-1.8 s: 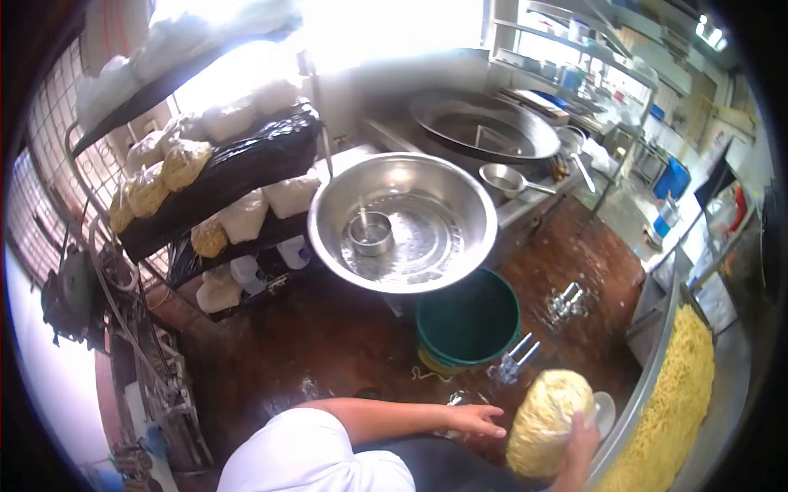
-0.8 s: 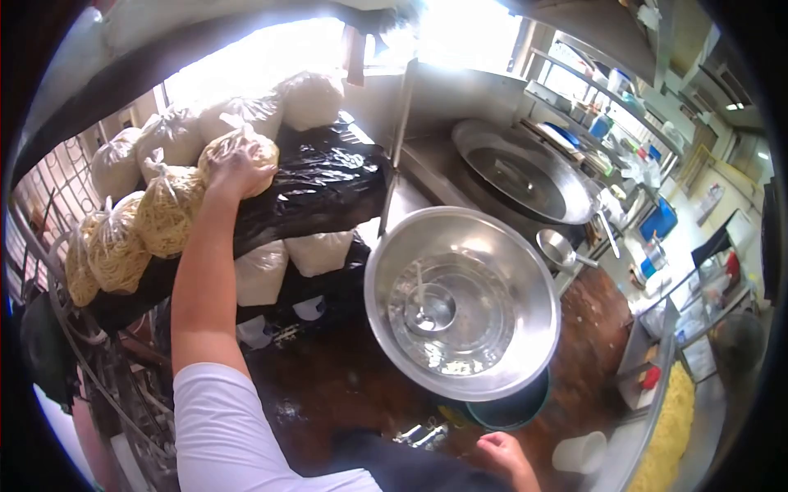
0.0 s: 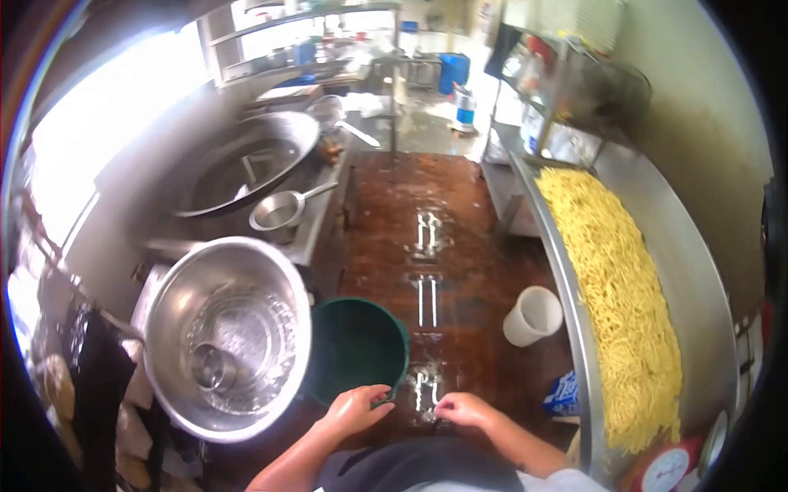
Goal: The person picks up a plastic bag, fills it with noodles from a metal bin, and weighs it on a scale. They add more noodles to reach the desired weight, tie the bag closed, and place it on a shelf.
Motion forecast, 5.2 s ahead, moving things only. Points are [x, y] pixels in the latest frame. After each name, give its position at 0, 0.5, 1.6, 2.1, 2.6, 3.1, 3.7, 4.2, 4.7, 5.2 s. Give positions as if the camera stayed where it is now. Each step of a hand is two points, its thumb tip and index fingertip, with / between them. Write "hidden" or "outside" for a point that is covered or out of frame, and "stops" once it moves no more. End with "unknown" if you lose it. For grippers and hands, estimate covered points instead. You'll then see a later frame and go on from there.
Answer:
left hand: [392, 405]/[387, 388] [470, 319]/[460, 310] [412, 92]/[410, 97] [364, 90]/[364, 96] [363, 108]/[357, 107] [364, 108]/[364, 110] [364, 100]/[365, 102] [366, 107]/[364, 110] [357, 99]/[362, 99] [362, 101]/[365, 103]
right hand: [435, 412]/[438, 408] [496, 326]/[493, 326] [459, 143]/[462, 147] [460, 153]/[463, 157] [455, 126]/[457, 129] [449, 131]/[452, 133] [432, 118]/[436, 121] [370, 86]/[371, 88] [362, 90]/[365, 88] [372, 90]/[372, 90]

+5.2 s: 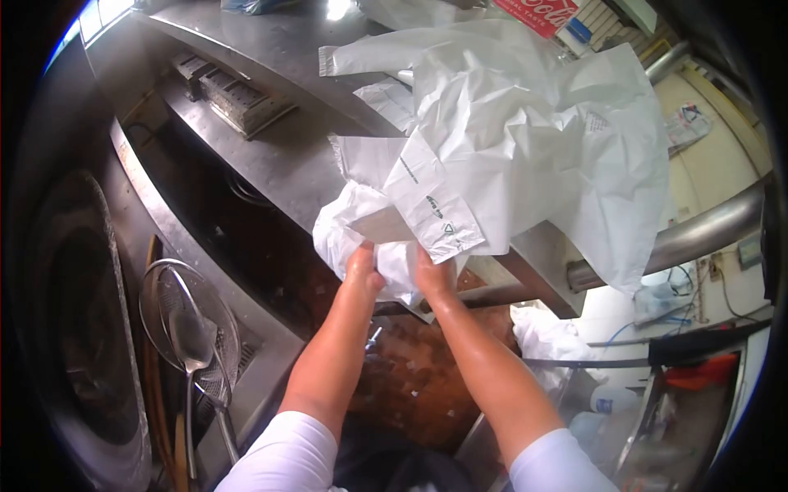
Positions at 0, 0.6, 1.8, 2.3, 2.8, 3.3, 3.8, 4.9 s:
clear plastic bag: hidden [467, 373] [558, 471] outside outside hidden hidden hidden
white plastic bag holding spare bags: [369, 240] [374, 254] [392, 241] stops
left hand: [375, 230]/[386, 230] [410, 210]/[408, 193] [371, 381]/[380, 356] outside/[489, 490] outside unknown
right hand: [418, 240]/[422, 232] [530, 386]/[512, 371] [608, 457]/[607, 439] outside unknown

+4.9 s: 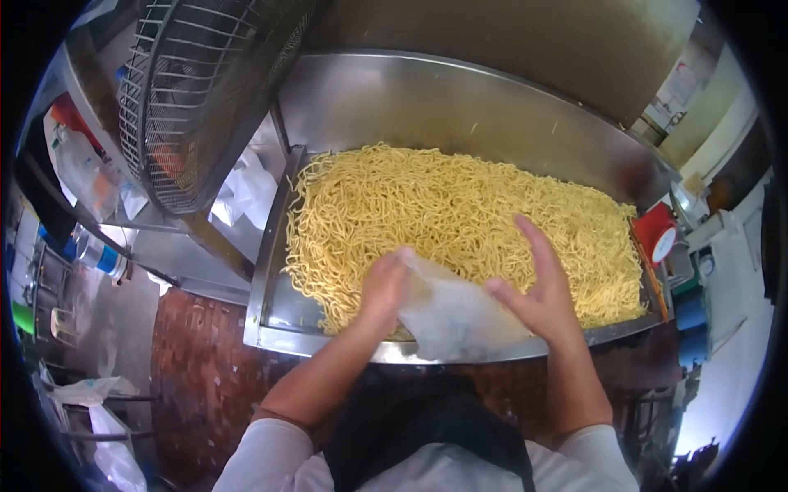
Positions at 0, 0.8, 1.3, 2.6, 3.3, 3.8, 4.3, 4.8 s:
clear plastic bag: [456, 316] [476, 283] [485, 306] [522, 291] [466, 330] [449, 337] [450, 327] [420, 304]
bunch of yellow noodles: hidden hidden hidden [477, 94] [441, 256] [448, 277] [432, 285] [423, 289]
left hand: [408, 252]/[414, 257] [411, 292]/[420, 285] [412, 277]/[433, 274] [415, 257]/[439, 259] [389, 280]/[389, 285] [382, 234]/[385, 243] [401, 206]/[418, 218] [413, 216]/[403, 201]
right hand: [493, 268]/[512, 236] [543, 219]/[530, 220] [390, 253]/[365, 212] [497, 39]/[489, 27] [453, 260]/[446, 255] [422, 324]/[418, 321] [436, 292]/[428, 282] [438, 282]/[431, 277]

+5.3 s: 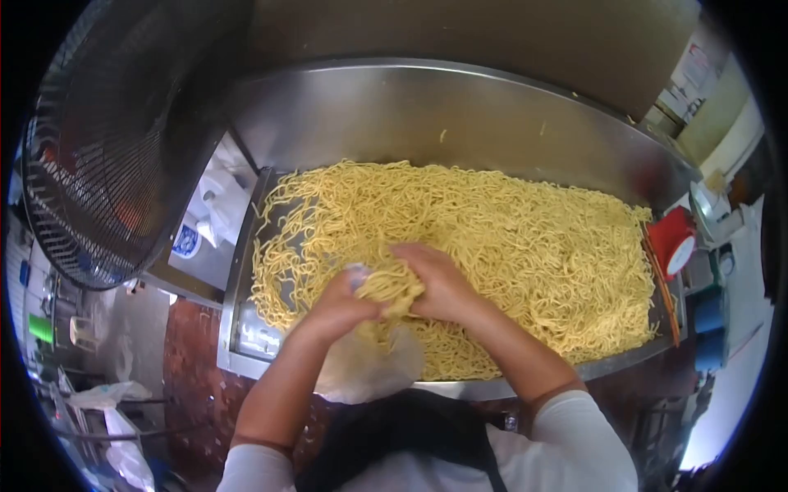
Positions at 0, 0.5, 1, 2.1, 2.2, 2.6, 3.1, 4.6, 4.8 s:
clear plastic bag: [367, 357] [348, 365] [343, 370] [284, 374] [290, 378] [303, 334] [319, 360] [281, 377] [282, 385]
bunch of yellow noodles: [388, 293] [389, 285] [344, 352] hidden hidden [293, 335] [320, 322] [289, 361] [299, 364]
left hand: [380, 303]/[384, 279] [313, 334]/[325, 306] [327, 342]/[323, 333] [275, 250]/[313, 217] [287, 274]/[312, 236] [370, 329]/[352, 307] [282, 336]/[284, 299] [238, 361]/[245, 348] [240, 345]/[250, 334]
right hand: [400, 285]/[394, 248] [535, 147]/[527, 137] [423, 199]/[412, 172] [255, 335]/[240, 327] [261, 348]/[246, 333] [379, 367]/[374, 357] [359, 284]/[353, 268] [333, 359]/[329, 323] [347, 359]/[341, 332]

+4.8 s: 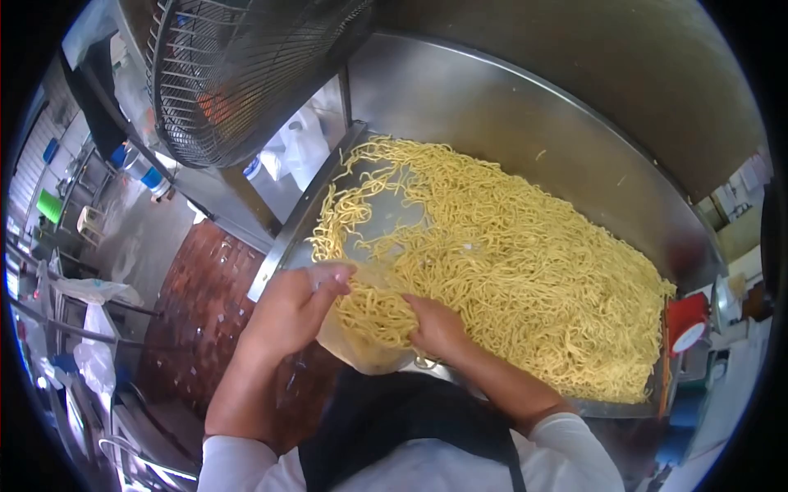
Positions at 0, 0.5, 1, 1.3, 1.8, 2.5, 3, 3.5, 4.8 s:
clear plastic bag: [369, 332] [363, 319] [351, 311] [384, 328] [366, 323] [347, 315] [358, 310] [362, 324] [368, 292]
bunch of yellow noodles: [373, 317] [364, 315] [368, 304] [400, 286] [366, 303] [345, 310] [362, 304] [374, 292] [362, 285]
left hand: [342, 277]/[346, 270] [267, 225]/[303, 223] [207, 245]/[254, 231] [410, 315]/[419, 253] [339, 282]/[348, 269] [232, 247]/[286, 250] [269, 267]/[313, 228] [386, 270]/[386, 275] [303, 287]/[302, 285]
right hand: [407, 327]/[410, 299] [343, 278]/[334, 253] [420, 324]/[422, 307] [407, 254]/[399, 237] [412, 316]/[420, 303] [345, 293]/[354, 275] [442, 315]/[435, 309] [397, 269]/[385, 272] [447, 160]/[446, 163]

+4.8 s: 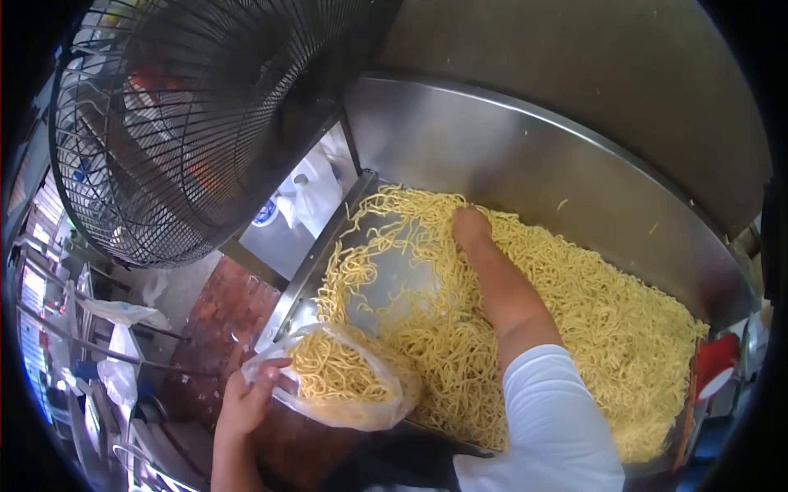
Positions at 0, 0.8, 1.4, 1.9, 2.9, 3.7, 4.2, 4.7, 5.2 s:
clear plastic bag: [345, 379] [342, 385] [374, 379] [373, 369] [392, 387] hidden hidden hidden hidden
bunch of yellow noodles: [339, 371] [341, 377] [374, 378] [374, 373] [392, 391] hidden hidden [750, 345] [750, 345]
left hand: [278, 374]/[282, 367] [211, 379]/[257, 351] [300, 417]/[329, 369] [371, 401]/[386, 367] [414, 369]/[427, 366] unknown
right hand: [458, 213]/[458, 215] [483, 271]/[474, 270] [431, 409]/[437, 407] [522, 476]/[531, 456] [648, 452]/[650, 443] unknown

